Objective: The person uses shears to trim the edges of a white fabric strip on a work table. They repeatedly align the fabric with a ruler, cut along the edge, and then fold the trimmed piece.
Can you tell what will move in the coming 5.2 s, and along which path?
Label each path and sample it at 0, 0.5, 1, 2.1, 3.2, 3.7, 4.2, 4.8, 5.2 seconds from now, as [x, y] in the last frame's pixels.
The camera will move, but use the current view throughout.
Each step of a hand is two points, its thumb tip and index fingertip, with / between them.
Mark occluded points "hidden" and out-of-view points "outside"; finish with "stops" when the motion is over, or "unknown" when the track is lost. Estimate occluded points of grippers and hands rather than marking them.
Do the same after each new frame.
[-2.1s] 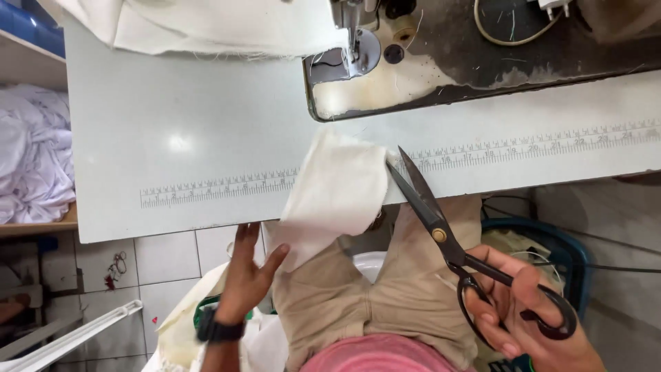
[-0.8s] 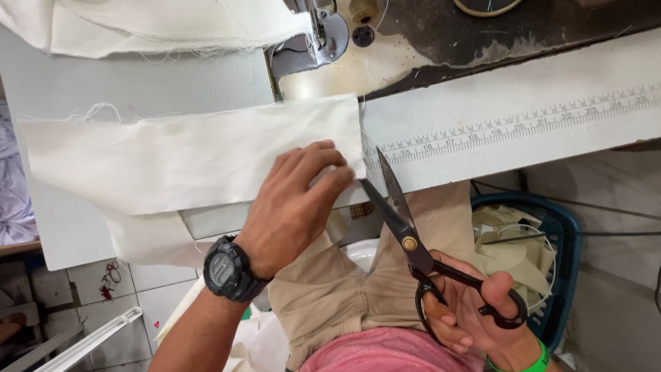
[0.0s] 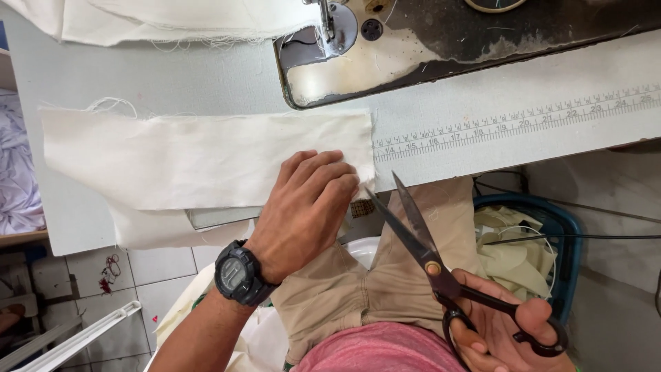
black tailor's shears: [432, 269] [430, 262] [410, 235] [408, 218] [410, 204] [401, 224] [394, 209] [407, 226] [408, 221]
long seamed white fabric strip: [201, 163] [200, 164] [209, 172] [209, 170] [214, 169] [204, 181] [210, 183] [212, 188] [220, 187]
left hand: [352, 189]/[355, 181] [350, 186]/[352, 181] [358, 198]/[368, 188] [358, 192]/[367, 184] [352, 194]/[358, 195] [358, 197]/[374, 176] [351, 202]/[380, 182] [349, 196]/[370, 188] [372, 200]/[373, 199]
right hand: [533, 293]/[436, 269] [525, 288]/[434, 265] [497, 267]/[407, 260] [502, 267]/[406, 244] [501, 258]/[403, 230] [489, 267]/[396, 245] [482, 255]/[386, 226] [498, 262]/[405, 248] [493, 264]/[404, 247]

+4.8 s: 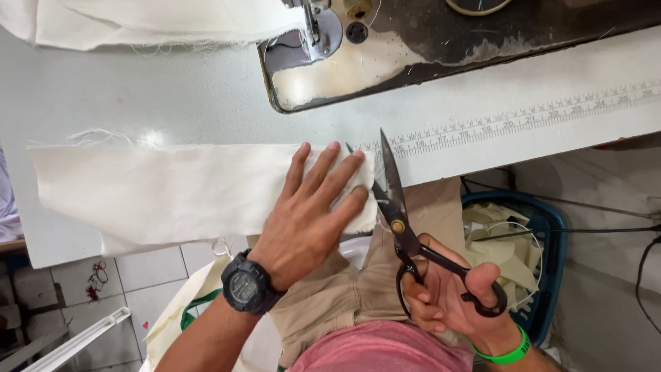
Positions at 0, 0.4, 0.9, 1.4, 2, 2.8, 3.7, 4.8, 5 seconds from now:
black tailor's shears: [398, 226] [398, 221] [397, 219] [400, 217] [398, 215] [404, 213] [555, 170] [475, 77] [459, 58]
long seamed white fabric strip: [198, 193] [207, 193] [204, 195] [209, 194] [208, 192] [207, 191] [192, 207] [198, 136] [199, 135]
left hand: [339, 198]/[360, 189] [361, 202]/[363, 201] [356, 200]/[360, 201] [356, 197]/[369, 179] [360, 195]/[368, 184] [359, 192]/[368, 181] [344, 196]/[348, 191] [325, 126]/[311, 117] [271, 157]/[283, 140]
right hand: [486, 261]/[395, 248] [481, 263]/[394, 247] [485, 258]/[390, 229] [492, 251]/[389, 229] [487, 253]/[389, 228] [498, 247]/[396, 223] [612, 253]/[500, 209] unknown

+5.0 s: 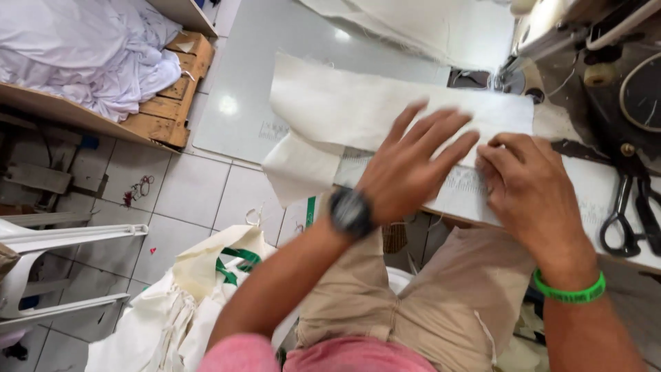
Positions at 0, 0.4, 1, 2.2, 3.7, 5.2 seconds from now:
long seamed white fabric strip: [372, 112] [375, 115] [373, 127] [369, 126] [338, 121] [247, 81]
short white fabric strip: hidden hidden hidden hidden [547, 226] [438, 91]
left hand: [432, 152]/[459, 143] [276, 200]/[272, 199] [233, 67]/[225, 28] [203, 77]/[196, 66] [431, 159]/[446, 104] [341, 26]/outside
right hand: [495, 161]/[484, 152] [481, 160]/[480, 146] [475, 160]/[484, 145] unknown

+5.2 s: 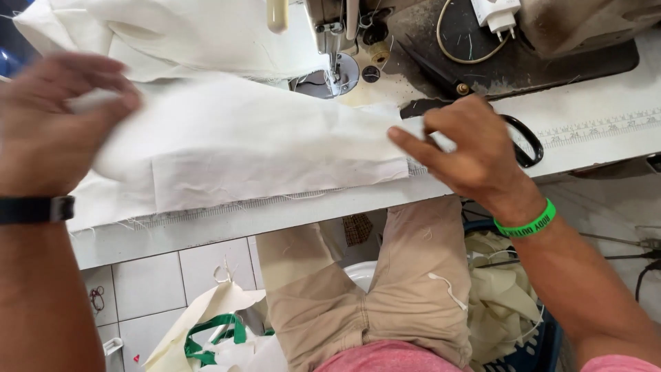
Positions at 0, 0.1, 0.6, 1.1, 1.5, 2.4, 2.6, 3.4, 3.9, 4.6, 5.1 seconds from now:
short white fabric strip: [258, 124] [271, 158] [281, 177] [274, 156] [251, 140] [270, 150] [278, 153] [262, 145] [258, 149] [266, 148] [270, 149]
left hand: [138, 103]/[117, 76] [168, 130]/[166, 113] [216, 158]/[231, 159] [141, 68]/[145, 65] [94, 77]/[84, 62] [155, 129]/[157, 121] [202, 121]/[192, 93] [378, 106]/[374, 104] [374, 112]/[376, 106] [401, 144]/[381, 114] [401, 140]/[384, 111]
right hand: [420, 131]/[394, 135] [423, 160]/[377, 163] [337, 197]/[315, 116] [401, 161]/[389, 121] [413, 124]/[410, 100] [382, 115]/[398, 72] [380, 118]/[394, 78] [395, 169]/[395, 165] [397, 173]/[391, 167] [392, 198]/[388, 173] [393, 210]/[388, 169]

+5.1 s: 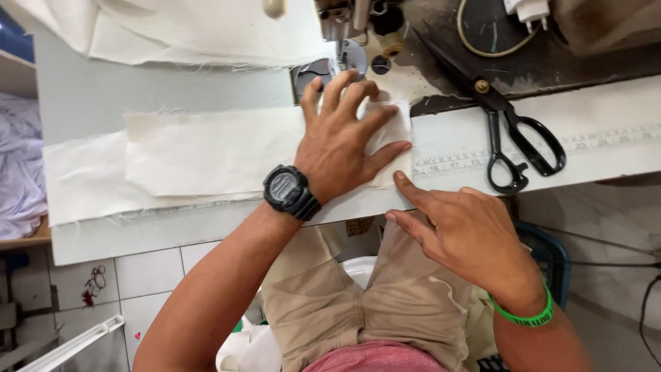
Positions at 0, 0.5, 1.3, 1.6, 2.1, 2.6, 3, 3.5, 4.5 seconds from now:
left hand: [408, 145]/[391, 112] [407, 145]/[390, 113] [109, 145]/[97, 147] [145, 159]/[128, 166] [139, 158]/[125, 176] [127, 152]/[113, 170] [130, 153]/[116, 171] [124, 151]/[106, 171] [179, 134]/[152, 122]
right hand: [394, 219]/[392, 174] [393, 219]/[391, 174] [394, 204]/[399, 180] [392, 206]/[395, 181] stops

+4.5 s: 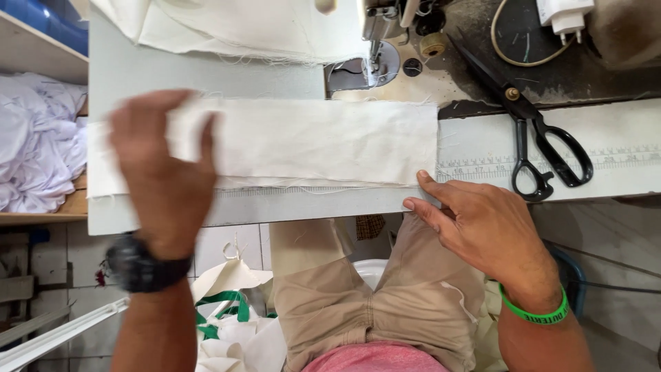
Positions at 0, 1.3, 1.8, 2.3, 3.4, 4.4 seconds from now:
long seamed white fabric strip: [101, 165] [121, 131] [123, 134] [124, 131] [117, 122] [100, 83]
short white fabric strip: [299, 141] [238, 103] [242, 102] [244, 99] [241, 91] [258, 37]
left hand: [219, 116]/[198, 102] [370, 124]/[371, 90] [376, 123]/[375, 94] [373, 114]/[376, 86] [370, 135]/[370, 118] [196, 19]/[161, 22]
right hand: [413, 208]/[418, 178] [384, 185]/[388, 133] [656, 109]/outside [630, 93]/outside [398, 128]/[391, 114] [402, 110]/[409, 75]

